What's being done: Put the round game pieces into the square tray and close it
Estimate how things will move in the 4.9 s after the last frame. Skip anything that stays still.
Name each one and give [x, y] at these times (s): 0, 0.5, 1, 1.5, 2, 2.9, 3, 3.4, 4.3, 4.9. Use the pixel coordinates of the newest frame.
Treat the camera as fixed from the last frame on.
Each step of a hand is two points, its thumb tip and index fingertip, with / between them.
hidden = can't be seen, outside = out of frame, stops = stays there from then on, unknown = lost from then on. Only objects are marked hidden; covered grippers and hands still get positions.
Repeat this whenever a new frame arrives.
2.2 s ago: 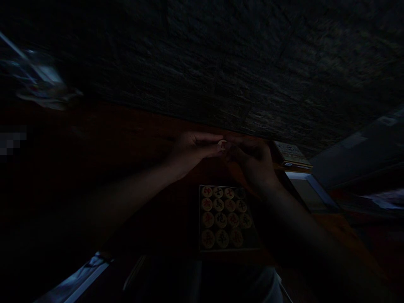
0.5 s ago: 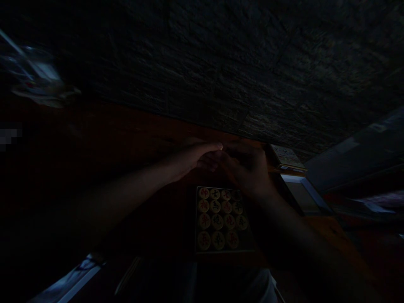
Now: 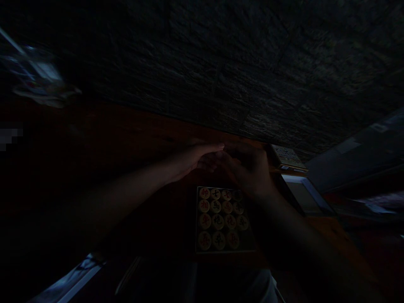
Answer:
left hand: [228, 145]/[224, 154] [229, 146]/[224, 155] [229, 144]/[224, 158] [230, 143]/[225, 157] [230, 144]/[225, 158] [230, 143]/[224, 157] [230, 144]/[225, 157] [230, 143]/[224, 155] [232, 148]/[227, 155] [229, 151]/[230, 143]
right hand: [219, 155]/[216, 145] [218, 156]/[216, 145] [218, 157]/[216, 145] [218, 156]/[217, 144] [219, 157]/[218, 143] [219, 157]/[219, 145] [219, 156]/[219, 145] [219, 156]/[219, 144] [220, 158]/[219, 145] [221, 147]/[223, 146]

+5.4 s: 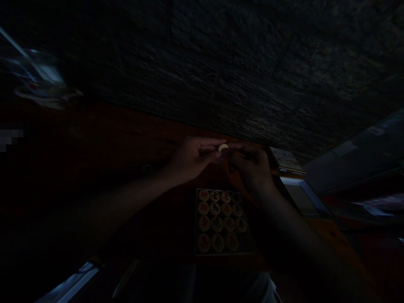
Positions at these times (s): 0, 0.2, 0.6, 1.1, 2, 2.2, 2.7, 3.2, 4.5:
left hand: [228, 154]/[230, 143] [227, 154]/[231, 143] [228, 155]/[234, 148] [227, 148]/[231, 142] [229, 149]/[231, 144] [231, 155]/[234, 147] [231, 153]/[232, 145] [230, 150]/[231, 144] [223, 149]/[222, 147]
right hand: [221, 151]/[222, 148] [222, 149]/[224, 148] [220, 149]/[223, 154] [218, 154]/[221, 148] [221, 149]/[222, 153] [219, 151]/[221, 153] [219, 151]/[221, 152] [222, 146]/[222, 156] [223, 157]/[220, 148]

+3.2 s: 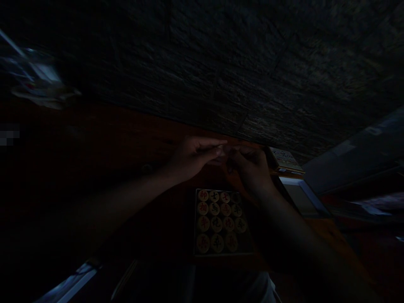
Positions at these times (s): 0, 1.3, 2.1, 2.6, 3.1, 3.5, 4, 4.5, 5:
round wooden chess piece with red character: [225, 151] [223, 152] [257, 226] [244, 240] [244, 243] stops
round wooden chess piece with black character: [146, 168] [146, 168] [146, 168] [146, 168] [146, 168] [146, 168] [144, 169] [180, 153] [222, 146]
left hand: [229, 150]/[230, 144] [222, 149]/[221, 147] [219, 141]/[221, 151] [218, 141]/[221, 153] [216, 138]/[219, 149] [204, 126]/[204, 132] [152, 168]/[154, 160] [188, 161]/[187, 154] [228, 146]/[223, 143]
right hand: [222, 146]/[221, 156] [223, 157]/[219, 148] [262, 235]/[250, 221] [251, 250]/[243, 237] [261, 253]/[251, 244] [262, 241]/[254, 240] [250, 175]/[243, 173] [232, 155]/[227, 154] [223, 151]/[219, 149]

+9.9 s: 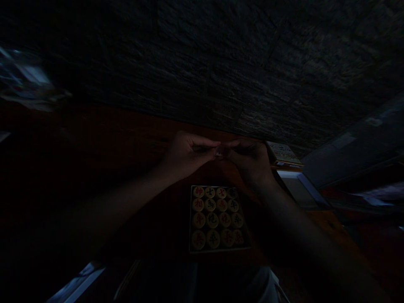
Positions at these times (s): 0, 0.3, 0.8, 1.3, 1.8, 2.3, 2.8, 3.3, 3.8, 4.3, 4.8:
left hand: [227, 153]/[225, 145] [229, 156]/[228, 145] [227, 151]/[225, 142] [228, 148]/[223, 142] [227, 155]/[226, 144] [227, 151]/[226, 144] [224, 147]/[223, 138] [224, 154]/[227, 143] [226, 151]/[227, 140] [225, 143]/[222, 142] [223, 140]/[223, 149]
right hand: [216, 150]/[219, 148] [216, 150]/[221, 149] [218, 152]/[221, 146] [217, 154]/[218, 145] [219, 146]/[220, 149] [221, 146]/[221, 147] [220, 149]/[219, 141] [217, 147]/[222, 150] [222, 144]/[221, 146] [220, 154]/[221, 146] [219, 153]/[217, 141]

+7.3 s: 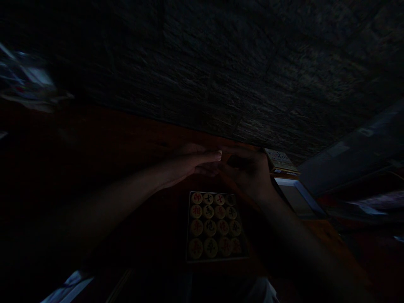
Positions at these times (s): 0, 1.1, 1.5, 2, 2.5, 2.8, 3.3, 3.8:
left hand: [226, 155]/[222, 162] [222, 155]/[223, 154] [221, 155]/[225, 153] [222, 158]/[221, 142] [222, 160]/[222, 150] [223, 155]/[222, 151] [222, 163]/[221, 147] [224, 156]/[222, 154]

